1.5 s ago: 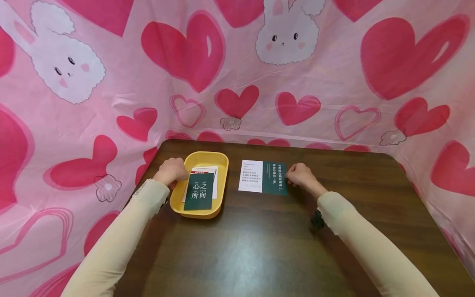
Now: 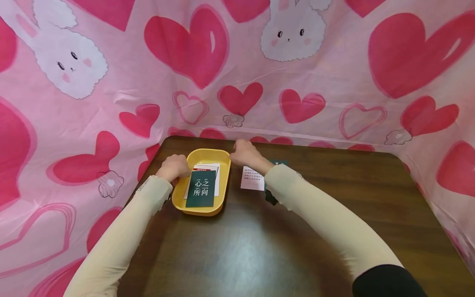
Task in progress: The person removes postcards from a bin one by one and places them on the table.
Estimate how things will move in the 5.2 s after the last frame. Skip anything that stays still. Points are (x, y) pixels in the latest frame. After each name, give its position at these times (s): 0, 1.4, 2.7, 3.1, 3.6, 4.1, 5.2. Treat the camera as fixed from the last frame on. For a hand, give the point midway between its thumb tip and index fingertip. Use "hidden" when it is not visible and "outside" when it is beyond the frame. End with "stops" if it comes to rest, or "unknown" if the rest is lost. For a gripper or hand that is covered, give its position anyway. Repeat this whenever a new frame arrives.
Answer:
dark green postcard with four large white characters: (201, 189) (201, 189) (198, 188) (197, 187) (195, 188) (195, 188) (204, 176)
right hand: (233, 154) (207, 171) (206, 172) (208, 171) (205, 173) (201, 179) (210, 171)

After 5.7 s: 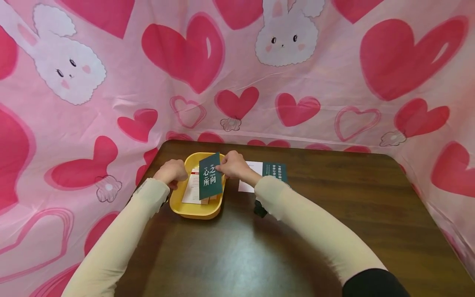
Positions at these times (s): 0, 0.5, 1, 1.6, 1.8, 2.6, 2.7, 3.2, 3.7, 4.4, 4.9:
dark green postcard with four large white characters: (210, 177) (218, 175) (233, 171) (255, 171) (262, 171) (278, 177) (281, 177) (287, 178) (291, 178) (295, 178) (295, 178)
right hand: (216, 171) (227, 170) (243, 165) (267, 166) (273, 166) (291, 173) (293, 173) (299, 175) (304, 175) (307, 174) (308, 174)

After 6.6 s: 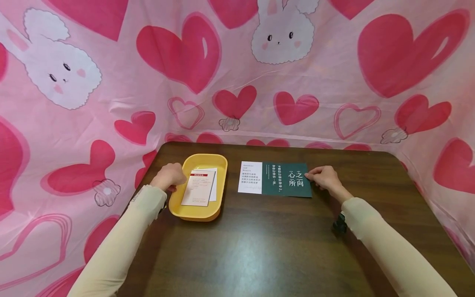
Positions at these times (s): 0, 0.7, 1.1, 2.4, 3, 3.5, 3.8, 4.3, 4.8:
right hand: (309, 176) (309, 177) (310, 178) (310, 179) (310, 178) (309, 177) (309, 176) (294, 168) (267, 158)

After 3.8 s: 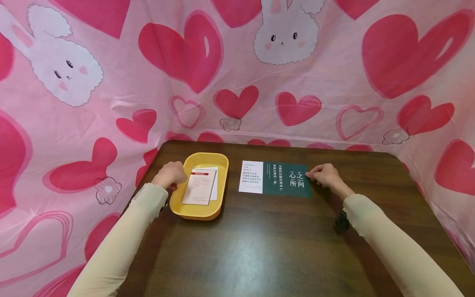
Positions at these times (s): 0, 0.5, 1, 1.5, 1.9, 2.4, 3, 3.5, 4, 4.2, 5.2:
right hand: (310, 176) (295, 167) (268, 157) (236, 151) (213, 151) (204, 161) (200, 174) (200, 176) (203, 175) (202, 179) (208, 179)

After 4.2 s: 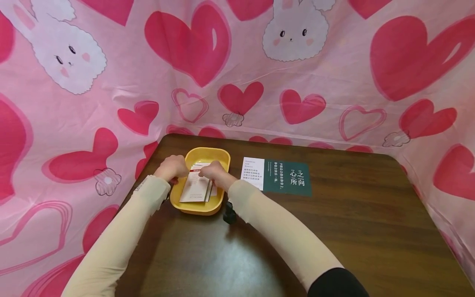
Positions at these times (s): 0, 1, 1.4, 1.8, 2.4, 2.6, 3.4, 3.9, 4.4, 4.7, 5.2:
white postcard with a red stripe: (196, 183) (197, 181) (198, 181) (200, 179) (203, 174) (205, 173) (213, 172) (224, 171) (241, 172) (250, 172) (262, 173)
right hand: (203, 174) (209, 175) (208, 175) (209, 175) (212, 171) (214, 169) (222, 168) (234, 167) (252, 168) (261, 168) (273, 170)

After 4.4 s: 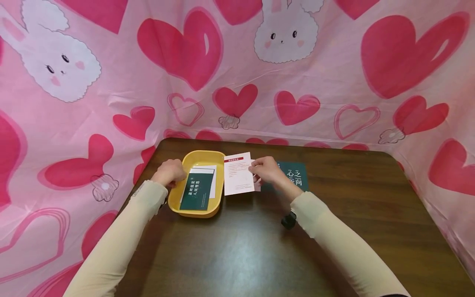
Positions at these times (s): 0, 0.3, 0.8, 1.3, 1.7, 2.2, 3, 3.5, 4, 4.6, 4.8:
white postcard with a red stripe: (238, 173) (247, 173) (259, 174) (269, 175) (276, 176) (286, 177) (303, 177) (310, 176) (315, 177) (319, 178) (319, 178)
right hand: (249, 169) (257, 169) (270, 171) (279, 173) (288, 174) (299, 175) (316, 175) (323, 174) (328, 175) stops

